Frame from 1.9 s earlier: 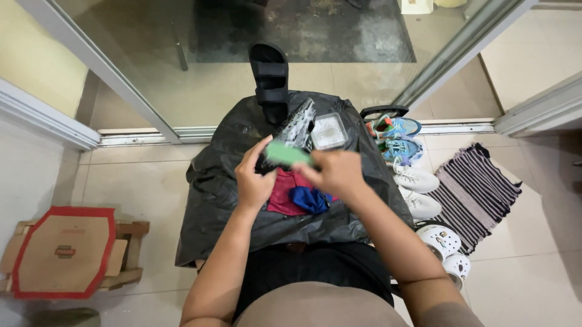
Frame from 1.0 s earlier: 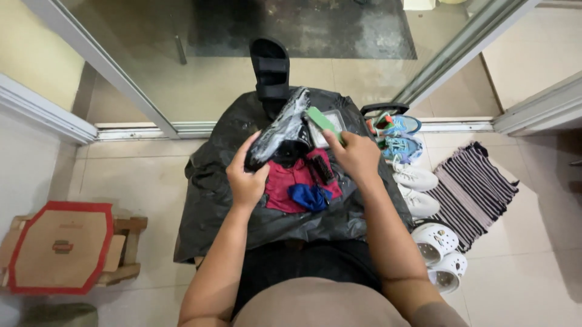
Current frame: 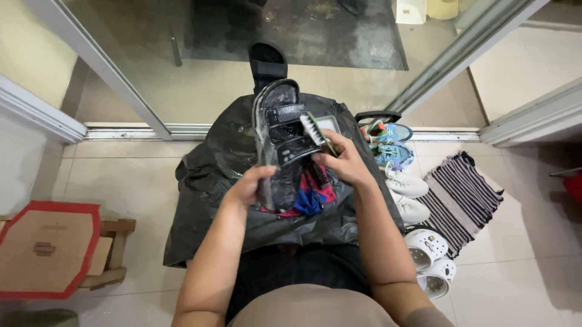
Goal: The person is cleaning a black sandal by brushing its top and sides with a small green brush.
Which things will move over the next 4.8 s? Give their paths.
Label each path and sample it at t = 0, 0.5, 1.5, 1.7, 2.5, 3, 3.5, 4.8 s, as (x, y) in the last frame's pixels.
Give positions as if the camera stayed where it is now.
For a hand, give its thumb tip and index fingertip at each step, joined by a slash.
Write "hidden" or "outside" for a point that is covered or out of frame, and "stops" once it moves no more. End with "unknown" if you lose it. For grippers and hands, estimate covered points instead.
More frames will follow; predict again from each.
soapy black two-strap sandal: (281, 144) (264, 130) (276, 140) (275, 139) (275, 137) (271, 140) (271, 139) (260, 138)
small green brush: (317, 134) (315, 140) (308, 162) (327, 138) (302, 158) (321, 140) (304, 153) (334, 133)
left hand: (269, 174)/(275, 164) (285, 173)/(265, 131) (287, 187)/(271, 144) (288, 187)/(272, 141) (287, 185)/(273, 143) (281, 184)/(270, 143) (275, 184)/(271, 151) (257, 183)/(263, 154)
right hand: (310, 159)/(309, 134) (310, 155)/(320, 141) (292, 172)/(314, 145) (313, 140)/(337, 125) (289, 165)/(311, 141) (309, 140)/(327, 130) (290, 154)/(308, 141) (337, 127)/(338, 135)

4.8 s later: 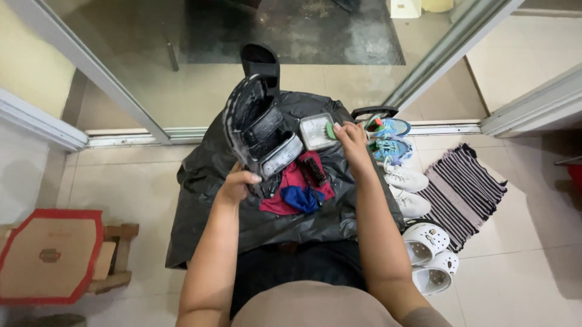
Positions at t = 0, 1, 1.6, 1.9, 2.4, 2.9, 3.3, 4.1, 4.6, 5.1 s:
soapy black two-strap sandal: (260, 136) (290, 149) (291, 148) (292, 149) (285, 148) (286, 150) (286, 150) (290, 156) (300, 163) (300, 160)
small green brush: (334, 132) (322, 135) (334, 130) (330, 130) (322, 140) (311, 149) (337, 135) (341, 136) (313, 143) (333, 128)
left hand: (257, 181)/(263, 152) (292, 181)/(290, 148) (292, 177)/(292, 152) (286, 174)/(291, 151) (270, 159)/(265, 118) (289, 156)/(273, 130) (298, 165)/(272, 126) (283, 157)/(274, 135) (291, 161)/(288, 144) (292, 163)/(287, 143)
right hand: (337, 125)/(338, 134) (305, 136)/(332, 123) (320, 129)/(344, 123) (315, 129)/(338, 123) (310, 139)/(329, 132) (290, 156)/(328, 138) (318, 138)/(354, 127) (325, 135)/(352, 129) (299, 146)/(332, 130) (331, 128)/(356, 123)

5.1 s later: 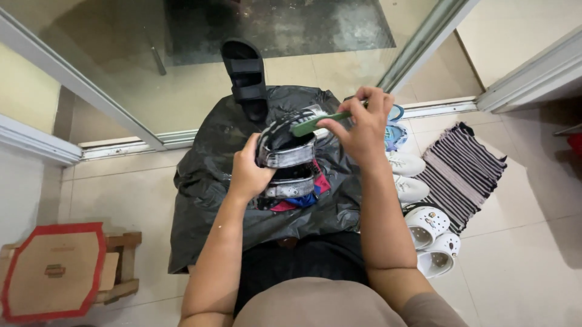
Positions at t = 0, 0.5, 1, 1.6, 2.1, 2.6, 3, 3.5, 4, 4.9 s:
small green brush: (318, 122) (302, 135) (316, 133) (315, 137) (296, 141) (323, 119) (327, 121) (297, 141) (317, 132) (317, 138)
left hand: (281, 160)/(274, 141) (283, 160)/(278, 141) (273, 159)/(271, 140) (281, 161)/(270, 140) (296, 164)/(278, 142) (276, 155)/(267, 143) (266, 157)/(274, 136) (271, 167)/(278, 136) (259, 160)/(271, 138) (259, 162)/(277, 141)
right hand: (317, 121)/(342, 114) (298, 136)/(323, 128) (313, 133)/(337, 123) (312, 135)/(330, 129) (293, 141)/(311, 134) (327, 114)/(346, 114) (324, 114)/(353, 117) (287, 134)/(318, 129) (312, 125)/(337, 126) (313, 130)/(332, 131)

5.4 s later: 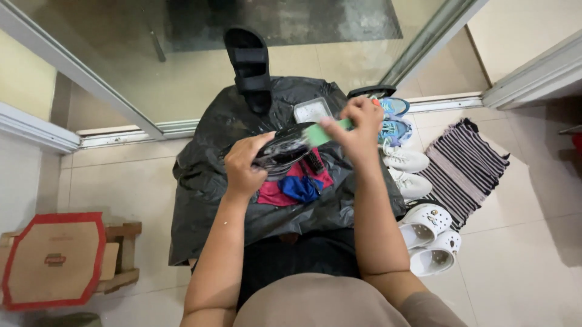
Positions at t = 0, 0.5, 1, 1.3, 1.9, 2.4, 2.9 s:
soapy black two-strap sandal: (285, 150) (286, 151) (277, 152) (271, 159) (266, 164) (253, 154) (269, 164)
small green brush: (327, 131) (335, 128) (314, 131) (300, 129) (303, 135) (285, 144) (286, 128)
left hand: (259, 147)/(277, 135) (275, 149)/(276, 138) (282, 150)/(268, 135) (275, 155)/(265, 144) (262, 162)/(245, 136) (266, 156)/(255, 139) (266, 152)/(260, 142)
right hand: (320, 122)/(343, 123) (337, 115)/(346, 128) (324, 119)/(310, 135) (309, 128)/(306, 153) (312, 135)/(328, 160) (293, 141)/(300, 159) (296, 129)/(309, 136)

